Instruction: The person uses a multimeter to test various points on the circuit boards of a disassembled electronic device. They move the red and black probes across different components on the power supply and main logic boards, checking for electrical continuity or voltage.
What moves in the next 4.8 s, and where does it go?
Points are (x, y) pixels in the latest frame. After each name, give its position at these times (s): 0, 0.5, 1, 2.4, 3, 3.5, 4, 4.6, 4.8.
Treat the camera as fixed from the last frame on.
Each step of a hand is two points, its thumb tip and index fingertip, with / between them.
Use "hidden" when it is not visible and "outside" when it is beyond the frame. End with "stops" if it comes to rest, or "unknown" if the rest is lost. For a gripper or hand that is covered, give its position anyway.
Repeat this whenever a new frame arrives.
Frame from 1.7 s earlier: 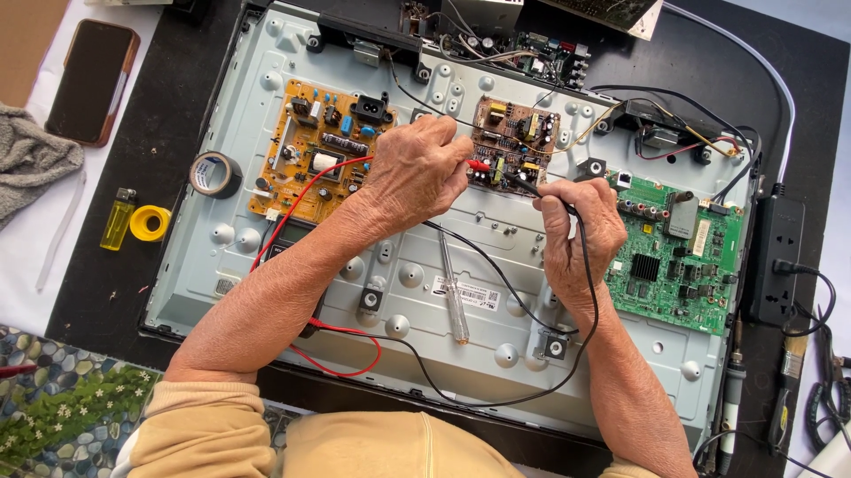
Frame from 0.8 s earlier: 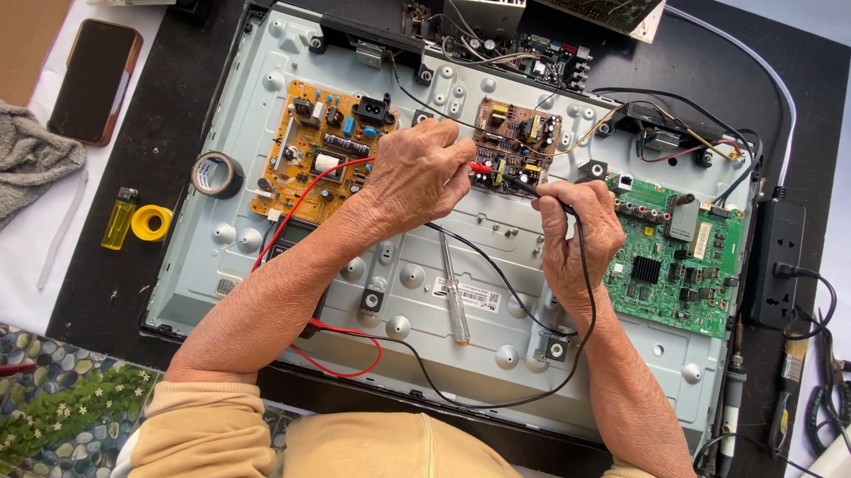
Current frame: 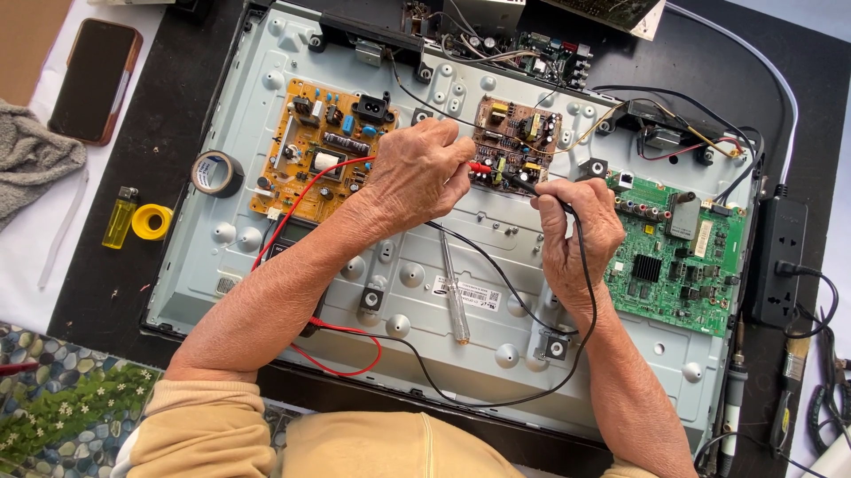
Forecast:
right hand: (545, 194)/(538, 186) (548, 198)/(539, 192) (545, 194)/(537, 188) (545, 196)/(537, 191) (550, 194)/(542, 186) (545, 194)/(536, 188) (557, 191)/(543, 188) (563, 185)/(549, 186) (561, 185)/(548, 186)

